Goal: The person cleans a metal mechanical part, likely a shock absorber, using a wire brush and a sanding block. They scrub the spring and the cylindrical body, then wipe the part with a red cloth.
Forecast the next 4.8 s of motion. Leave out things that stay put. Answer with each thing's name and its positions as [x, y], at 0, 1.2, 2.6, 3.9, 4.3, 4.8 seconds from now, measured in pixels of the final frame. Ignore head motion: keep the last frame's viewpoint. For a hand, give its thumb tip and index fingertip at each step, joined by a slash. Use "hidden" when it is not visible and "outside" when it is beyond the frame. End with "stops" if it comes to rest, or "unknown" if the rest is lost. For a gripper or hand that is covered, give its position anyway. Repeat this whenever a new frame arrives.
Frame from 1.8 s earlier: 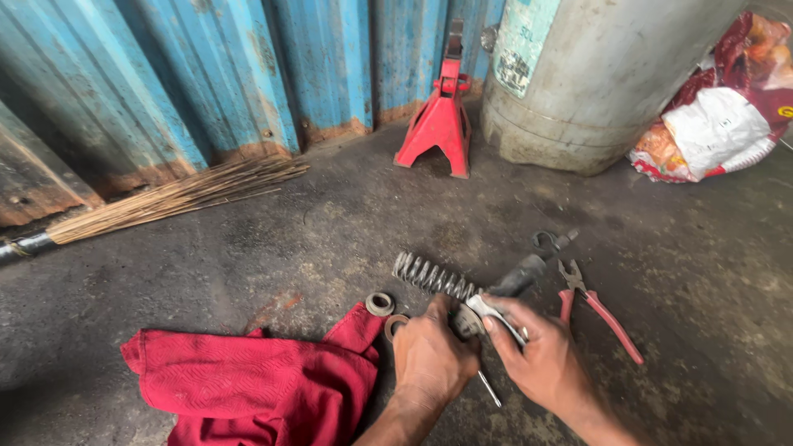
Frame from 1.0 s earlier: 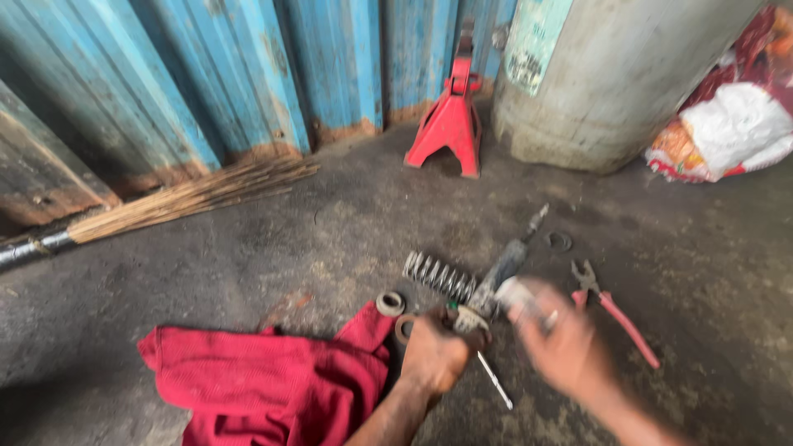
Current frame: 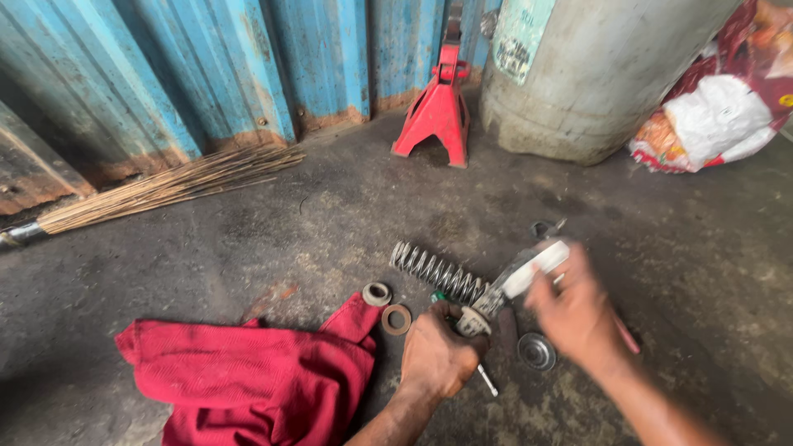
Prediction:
grey metal shock absorber body: [498, 290] [510, 319] [505, 291] [499, 303] [497, 314] [492, 293]
flat silvery-white wire brush: [534, 269] [522, 297] [523, 295] [525, 274] [528, 277] [519, 277]
left hand: [483, 337]/[464, 324] [488, 315]/[499, 342] [453, 288]/[504, 350] [457, 301]/[507, 363] [456, 303]/[506, 365] [448, 297]/[498, 354]
right hand: [528, 278]/[535, 259] [523, 292]/[529, 246] [527, 290]/[538, 243] [520, 301]/[537, 247] [514, 294]/[539, 233] [513, 301]/[533, 244]

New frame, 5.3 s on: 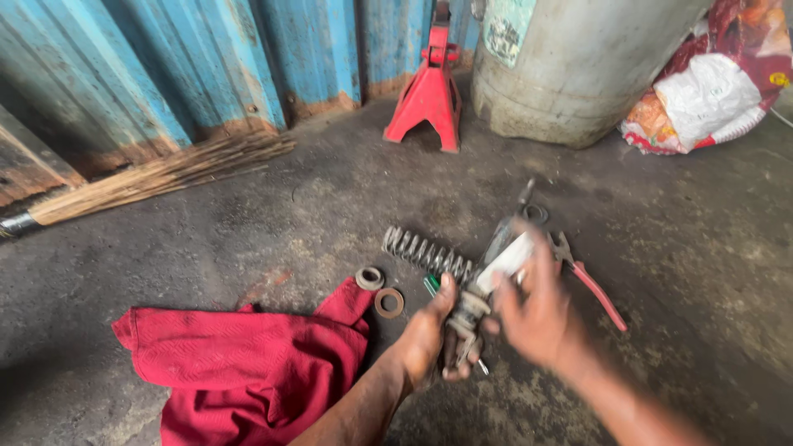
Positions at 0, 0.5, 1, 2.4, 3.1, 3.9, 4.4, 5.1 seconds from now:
grey metal shock absorber body: [483, 273] [505, 273] [447, 254] [453, 273] [451, 274] [442, 276] [435, 282] [439, 282]
flat silvery-white wire brush: [506, 263] [542, 266] [512, 246] [555, 227] [483, 261] [494, 252] [468, 270] [480, 267]
left hand: [442, 277]/[490, 333] [458, 279]/[504, 339] [452, 309]/[443, 279] [483, 299]/[460, 286] [466, 287]/[450, 271] [454, 289]/[441, 271] [452, 292]/[441, 270] [452, 303]/[437, 271]
right hand: [500, 275]/[519, 215] [556, 243]/[543, 241] [513, 253]/[524, 237] [567, 240]/[580, 214] [479, 282]/[477, 239] [489, 274]/[498, 225] [472, 281]/[470, 241] [476, 289]/[480, 253]

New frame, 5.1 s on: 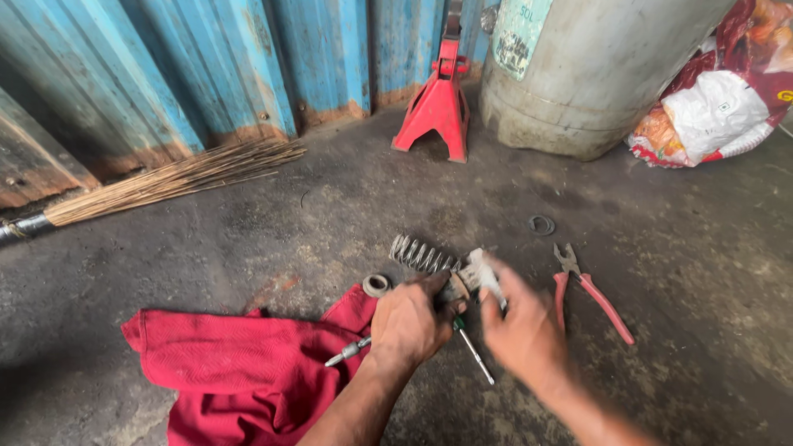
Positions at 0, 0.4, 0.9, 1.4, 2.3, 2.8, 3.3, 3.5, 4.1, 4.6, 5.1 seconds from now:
grey metal shock absorber body: [446, 290] [441, 306] [434, 306] [435, 305] [439, 302] [447, 313] [441, 300] [442, 312] [434, 320] [438, 327] [431, 329]
flat silvery-white wire brush: [488, 276] [480, 292] [478, 293] [463, 299] [472, 288] [478, 293] [472, 287] [471, 296] [469, 309] [476, 316] [463, 311]
left hand: [459, 311]/[445, 279] [454, 327]/[447, 298] [436, 324]/[430, 303] [450, 307]/[434, 294] [430, 322]/[423, 283] [453, 314]/[442, 298] [451, 304]/[440, 292] [452, 312]/[441, 303] [447, 316]/[438, 312] [446, 333]/[437, 315] [444, 329]/[440, 314]
right hand: [483, 297]/[488, 262] [477, 303]/[479, 271] [481, 315]/[488, 280] [469, 314]/[468, 276] [471, 302]/[465, 268] [485, 317]/[480, 283] [483, 307]/[476, 274] [479, 313]/[470, 282] [474, 328]/[464, 290] [478, 327]/[474, 291] [466, 318]/[461, 291]

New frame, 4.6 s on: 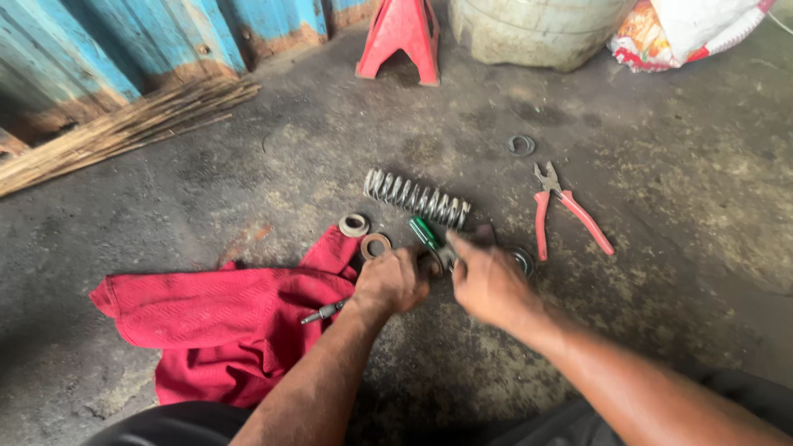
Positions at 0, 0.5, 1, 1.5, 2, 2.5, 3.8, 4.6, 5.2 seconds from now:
grey metal shock absorber body: [419, 266] [411, 269] [401, 273] [400, 272] [406, 282] [400, 274] stops
flat silvery-white wire brush: [456, 251] [443, 247] [441, 259] [451, 258] [452, 254] [453, 258] [435, 256] [442, 251] [436, 247]
right hand: [459, 263]/[453, 226] [446, 254]/[440, 227] [443, 265]/[443, 226] [453, 272]/[457, 229] [449, 259]/[448, 224] [453, 273]/[460, 235] [438, 263]/[436, 223] [445, 263]/[442, 232] [448, 262]/[445, 233]

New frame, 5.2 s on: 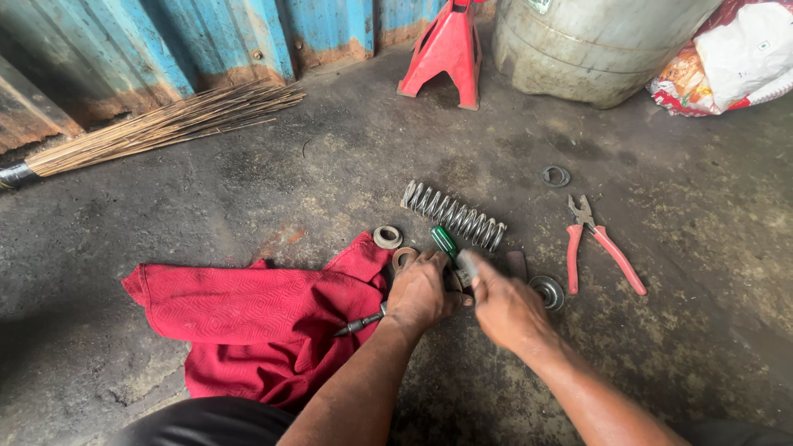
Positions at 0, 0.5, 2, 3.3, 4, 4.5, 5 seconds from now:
flat silvery-white wire brush: [468, 266] [481, 270] [468, 266] [475, 269] [472, 255] [479, 253] [469, 257]
right hand: [480, 282]/[478, 253] [488, 289]/[490, 257] [478, 287]/[471, 259] [479, 288]/[482, 253] [481, 278]/[481, 252] [483, 271]/[482, 237] [481, 281]/[472, 247]

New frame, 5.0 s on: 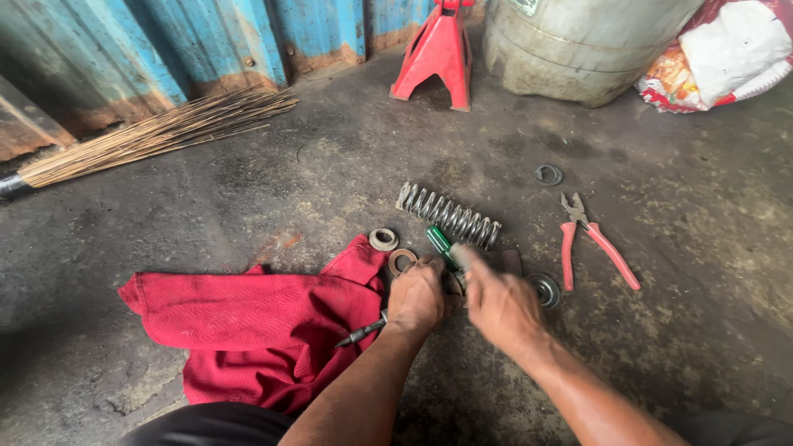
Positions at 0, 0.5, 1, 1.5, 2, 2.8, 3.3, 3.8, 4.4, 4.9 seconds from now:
flat silvery-white wire brush: [462, 258] [465, 260] [470, 256] [482, 253] [469, 274] [466, 265] [463, 268] [463, 273] [471, 264] [470, 266]
right hand: [475, 282]/[465, 248] [473, 281]/[468, 251] [476, 276]/[481, 238] [479, 278]/[483, 236] [473, 282]/[474, 264] [471, 282]/[465, 256] [465, 278]/[467, 257] [467, 280]/[466, 261] [476, 276]/[475, 261] [476, 276]/[479, 263]

